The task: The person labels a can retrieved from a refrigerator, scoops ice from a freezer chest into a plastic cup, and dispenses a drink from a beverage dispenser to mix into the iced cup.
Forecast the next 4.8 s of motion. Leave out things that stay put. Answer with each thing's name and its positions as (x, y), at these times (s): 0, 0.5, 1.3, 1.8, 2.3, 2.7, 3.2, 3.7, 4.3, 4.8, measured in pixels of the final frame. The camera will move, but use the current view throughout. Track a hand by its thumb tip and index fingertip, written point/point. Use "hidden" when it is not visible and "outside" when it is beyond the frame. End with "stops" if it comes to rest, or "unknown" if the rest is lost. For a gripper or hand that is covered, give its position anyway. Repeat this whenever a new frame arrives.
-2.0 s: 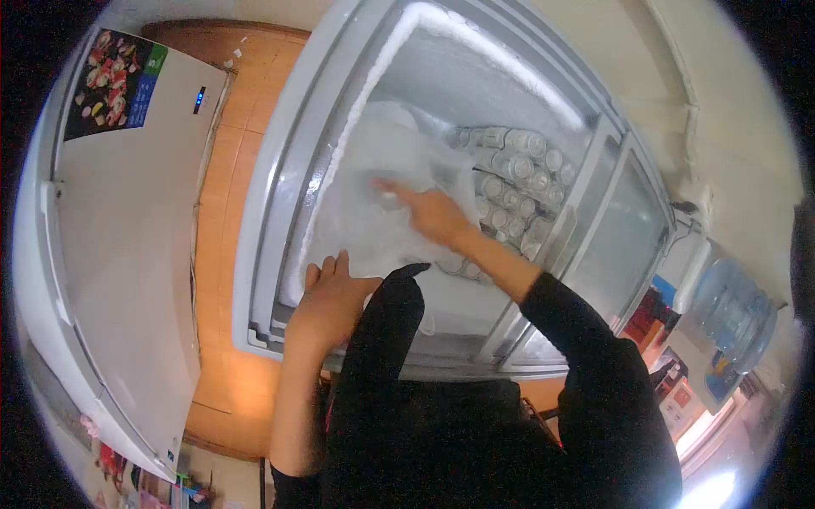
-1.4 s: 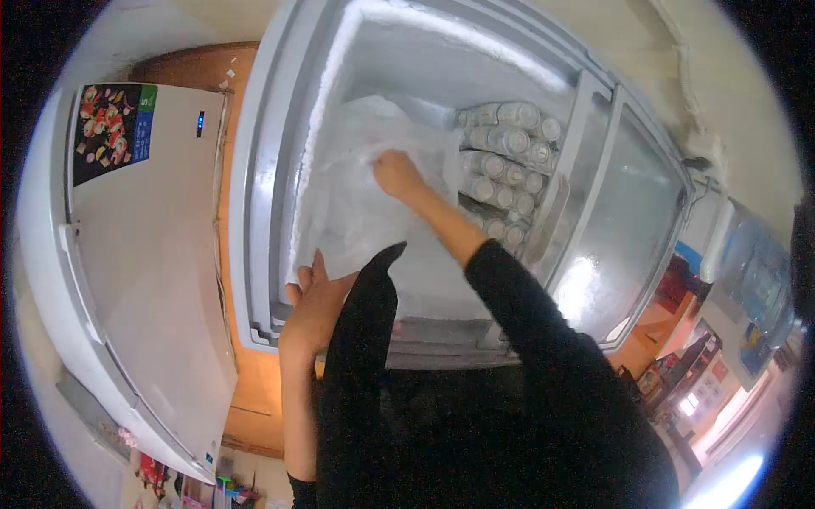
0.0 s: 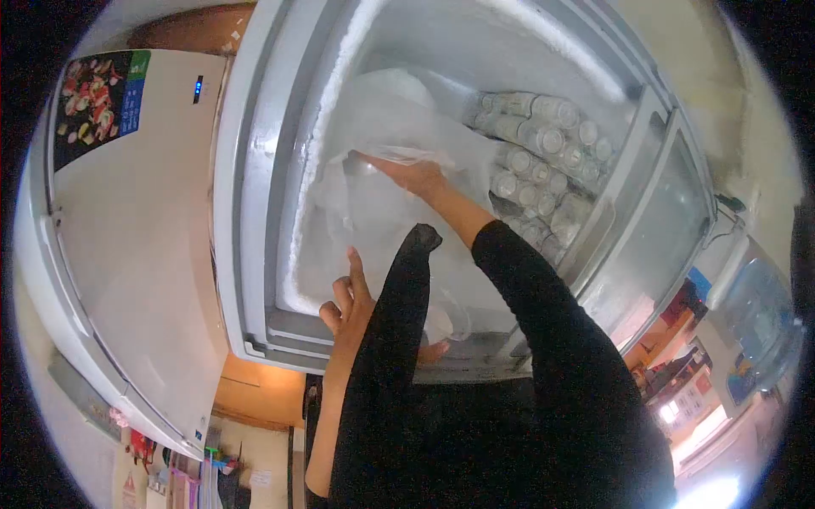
clear plastic drinking cup: (444, 319) (453, 330) (444, 328) (305, 341) (375, 295) (400, 247) (185, 368) (182, 342) stops
metal ice scoop: hidden hidden hidden (396, 190) (469, 245) (415, 198) (387, 174) hidden hidden hidden
translucent plastic bag of ice: (401, 185) (394, 179) (404, 167) (418, 206) (418, 206) (418, 206) (418, 206) (401, 181) (417, 184) (412, 174)
left hand: (371, 300)/(366, 273) (394, 317)/(384, 273) (402, 334)/(381, 278) (333, 357)/(266, 322) (406, 309)/(344, 256) (449, 270)/(395, 205) (226, 339)/(153, 349) (194, 317)/(156, 328) (197, 312)/(156, 324) (201, 311)/(161, 319)
right hand: (368, 164)/(369, 144) (372, 191)/(354, 189) (419, 198)/(415, 192) (446, 198)/(437, 191) (555, 221)/(571, 230) (483, 378)/(495, 295) (413, 198)/(395, 151) (370, 202)/(370, 189) (400, 207)/(380, 180) (379, 145)/(377, 137)

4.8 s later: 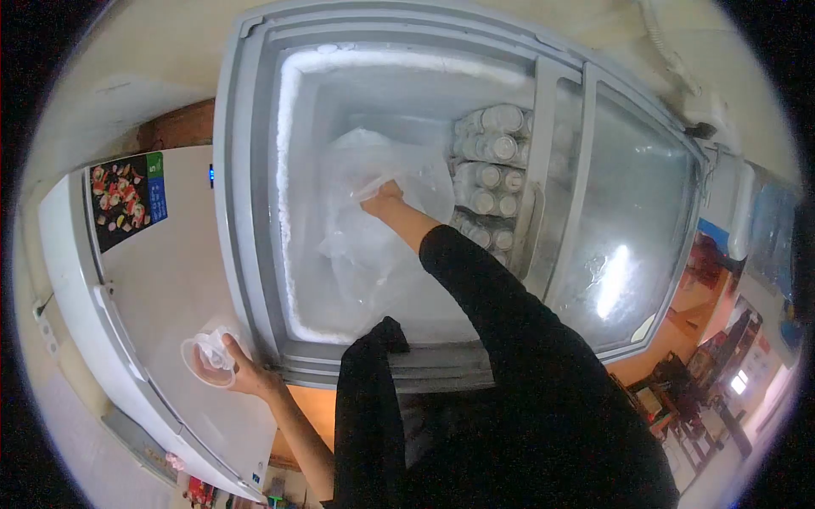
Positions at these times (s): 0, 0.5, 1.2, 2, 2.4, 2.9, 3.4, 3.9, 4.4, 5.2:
clear plastic drinking cup: (211, 356) (214, 353) (214, 353) (211, 361) (318, 315) (349, 255) (331, 271) (262, 344) (191, 395) (635, 439)
metal ice scoop: hidden (365, 229) (366, 231) (367, 234) (415, 290) (393, 246) (393, 255) hidden hidden hidden
translucent plastic bag of ice: (379, 216) (381, 219) (378, 219) (361, 267) (361, 267) (361, 267) (361, 267) (361, 267) (361, 267) hidden
sliding glass freezer lid: (614, 219) (614, 219) (614, 219) (614, 219) (614, 219) (614, 219) (614, 219) (564, 247) (424, 242) (619, 488)
left hand: (224, 337)/(199, 346) (225, 332)/(198, 344) (224, 333)/(197, 344) (239, 354)/(181, 351) (345, 332)/(285, 283) (366, 275)/(326, 231) (358, 288)/(302, 249) (319, 364)/(205, 303) (254, 418)/(135, 352) (614, 450)/(654, 428)
right hand: (358, 198)/(356, 191) (372, 236)/(357, 224) (379, 247)/(365, 242) (400, 241)/(397, 229) (467, 290)/(457, 272) (429, 239)/(432, 209) (467, 242)/(492, 205) (433, 244)/(469, 201) (275, 241)/(278, 195) (583, 484)/(587, 476)

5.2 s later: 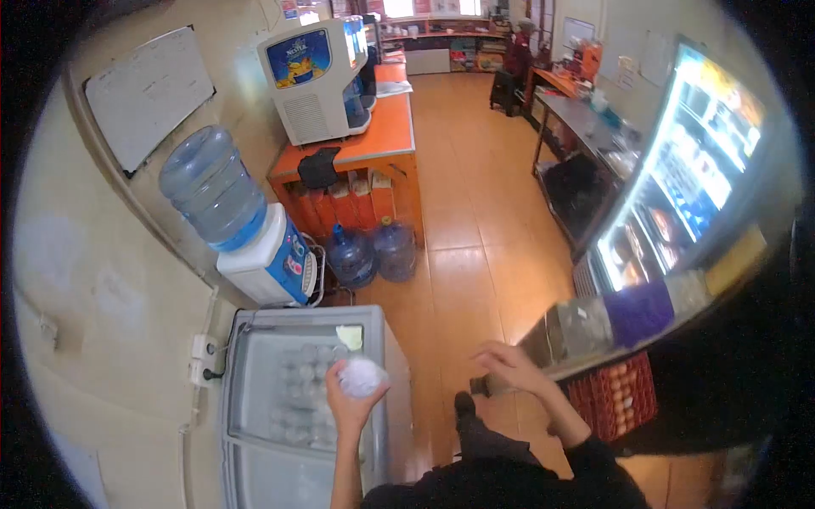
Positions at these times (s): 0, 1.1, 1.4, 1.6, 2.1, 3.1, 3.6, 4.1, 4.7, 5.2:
clear plastic drinking cup: (360, 378) (304, 254) (302, 253) (299, 260) (298, 259) (298, 260) (318, 255) (351, 178) (370, 141) (382, 111)
left hand: (385, 388)/(342, 364) (315, 249)/(297, 258) (311, 247)/(295, 257) (310, 254)/(293, 267) (308, 253)/(295, 264) (308, 253)/(292, 265) (317, 248)/(303, 257) (356, 176)/(341, 180) (374, 140)/(360, 141) (386, 111)/(374, 111)
right hand: (477, 366)/(468, 363) (423, 181)/(422, 185) (427, 175)/(427, 179) (433, 178)/(432, 183) (448, 201)/(445, 204) (452, 207)/(450, 211) (458, 177)/(456, 181) (393, 106)/(385, 103) (362, 107)/(352, 102) (363, 97)/(361, 98)

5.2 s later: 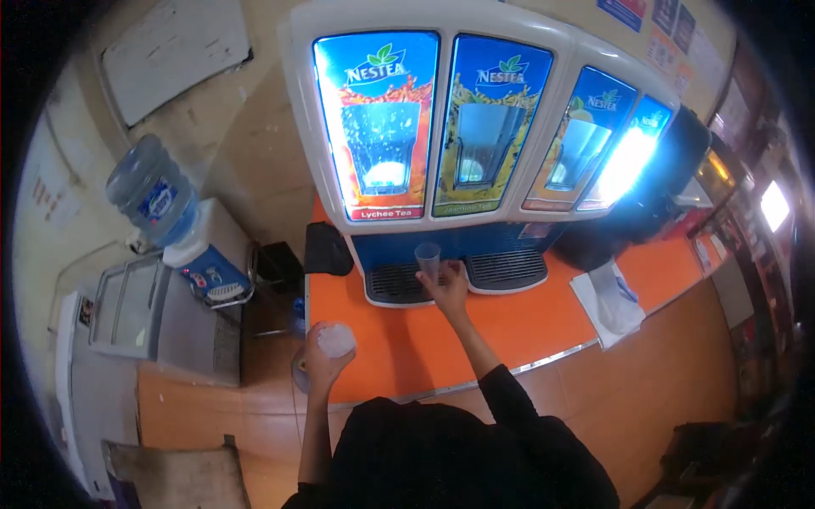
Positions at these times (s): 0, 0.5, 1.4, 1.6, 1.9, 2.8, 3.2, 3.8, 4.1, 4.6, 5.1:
clear plastic drinking cup: (335, 341) (377, 352) (371, 346) (364, 324) (359, 296) (379, 278) (379, 275) (381, 274) (382, 271) (387, 265) (403, 264)
small clear measuring cup: (428, 262) (444, 242) (443, 241) (442, 239) (443, 239) (443, 239) (443, 240) (444, 241) (444, 241) (447, 244) (432, 252)
left hand: (352, 350)/(326, 325) (394, 363)/(366, 336) (389, 356)/(364, 333) (384, 337)/(357, 311) (378, 310)/(351, 282) (398, 294)/(374, 262) (399, 292)/(375, 260) (401, 290)/(379, 259) (402, 287)/(381, 256) (404, 280)/(385, 253) (416, 280)/(401, 251)
right hand: (420, 274)/(434, 267) (434, 242)/(453, 233) (432, 237)/(450, 230) (432, 236)/(449, 233) (433, 237)/(450, 232) (430, 237)/(449, 222) (429, 237)/(449, 224) (431, 237)/(448, 225) (432, 238)/(450, 225) (433, 243)/(449, 236) (436, 264)/(445, 243)

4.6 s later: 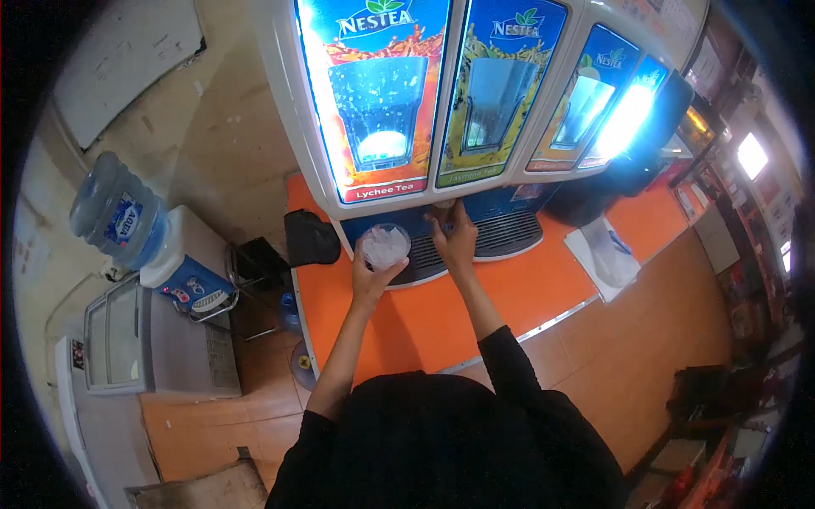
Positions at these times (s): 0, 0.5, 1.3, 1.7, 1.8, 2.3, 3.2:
clear plastic drinking cup: (385, 247) (401, 244) (396, 248) (396, 252) (395, 252) (390, 253) (392, 288)
small clear measuring cup: (444, 215) (429, 225) (419, 225) (414, 231) (414, 232) (417, 230) (430, 227)
left hand: (407, 261)/(380, 234) (419, 259)/(396, 229) (415, 263)/(391, 234) (415, 267)/(391, 237) (415, 269)/(390, 238) (412, 268)/(387, 239) (413, 304)/(386, 273)
right hand: (431, 216)/(447, 207) (437, 238)/(445, 215) (441, 232)/(428, 211) (440, 232)/(422, 212) (441, 232)/(421, 212) (429, 240)/(427, 215) (417, 238)/(435, 225)

